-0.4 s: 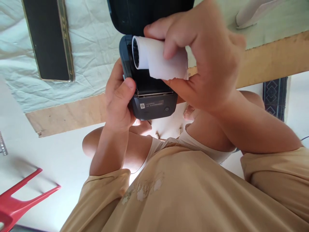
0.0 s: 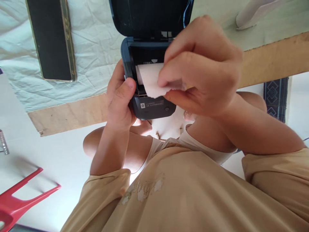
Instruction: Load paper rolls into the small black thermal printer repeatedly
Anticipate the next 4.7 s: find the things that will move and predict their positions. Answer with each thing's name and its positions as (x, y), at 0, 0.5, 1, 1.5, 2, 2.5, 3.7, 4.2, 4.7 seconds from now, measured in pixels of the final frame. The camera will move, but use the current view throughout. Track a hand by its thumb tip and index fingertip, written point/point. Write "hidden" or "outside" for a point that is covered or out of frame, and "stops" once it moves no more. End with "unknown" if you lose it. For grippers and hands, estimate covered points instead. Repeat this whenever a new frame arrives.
small black thermal printer: (147, 74) (150, 73) (151, 70) (152, 76) (151, 76) (152, 76) (151, 73) (153, 71) (157, 74)
white paper roll with wide black core: (154, 77) (155, 80) (158, 89) (160, 108) (159, 106) (158, 106) (154, 107) (156, 84) (161, 75)
left hand: (100, 60)/(127, 32) (152, 96)/(129, 42) (143, 103)/(117, 44) (141, 94)/(138, 53) (135, 94)/(139, 56) (99, 75)/(139, 52) unknown

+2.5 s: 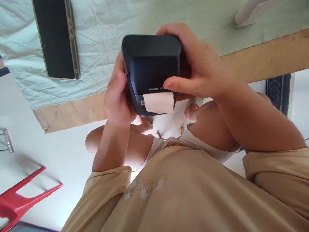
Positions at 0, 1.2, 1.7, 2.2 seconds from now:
white paper roll with wide black core: (158, 102) (154, 104) (156, 82) (161, 73)
right hand: (157, 86)/(151, 43) (161, 101)/(157, 30) unknown

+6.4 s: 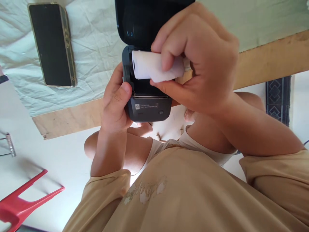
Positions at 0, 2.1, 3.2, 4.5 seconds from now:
white paper roll with narrow core: (154, 66) (153, 111) (152, 110) (152, 80)
left hand: (116, 91)/(133, 70) (134, 117)/(129, 65) (131, 94)/(139, 61) (127, 82)/(139, 65)

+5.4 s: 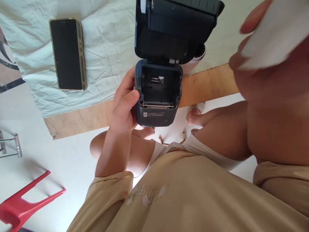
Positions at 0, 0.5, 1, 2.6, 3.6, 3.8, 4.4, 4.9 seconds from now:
small black thermal printer: (158, 87) (158, 87) (157, 88) (149, 83) stops
white paper roll with wide black core: (194, 60) (194, 60) (194, 60) (189, 75) (162, 79) (156, 75) (154, 85) (153, 90)
white paper roll with narrow core: (275, 35) (249, 19) (239, 24) stops
left hand: (141, 87)/(149, 71) (143, 85)/(152, 75) (127, 94)/(144, 70) (122, 90)/(138, 69) (127, 91)/(138, 77) (138, 90)/(138, 75) (135, 90)/(142, 76) (150, 111)/(139, 69)
right hand: outside (220, 47)/(235, 14) (222, 49)/(216, 15) (185, 67)/(177, 52) (165, 81)/(154, 74) (162, 77)/(146, 76) (165, 82)/(161, 90) (161, 99)/(161, 84)

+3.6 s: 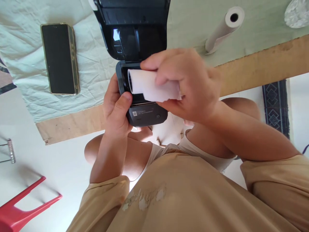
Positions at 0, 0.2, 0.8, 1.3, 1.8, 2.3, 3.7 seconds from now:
white paper roll with wide black core: (152, 83) (146, 79) (146, 89) (145, 94) (148, 95) (148, 98) (150, 116)
left hand: (116, 95)/(130, 81) (128, 95)/(129, 79) (124, 95)/(133, 80) (143, 115)/(130, 73) (141, 119)/(125, 71) (140, 121)/(127, 77) (140, 104)/(135, 76)
right hand: (156, 85)/(146, 78) (152, 81)/(138, 80) (156, 86)/(155, 93) (153, 103)/(153, 88) (173, 70)/(170, 26) (169, 87)/(156, 67) (153, 103)/(142, 62)

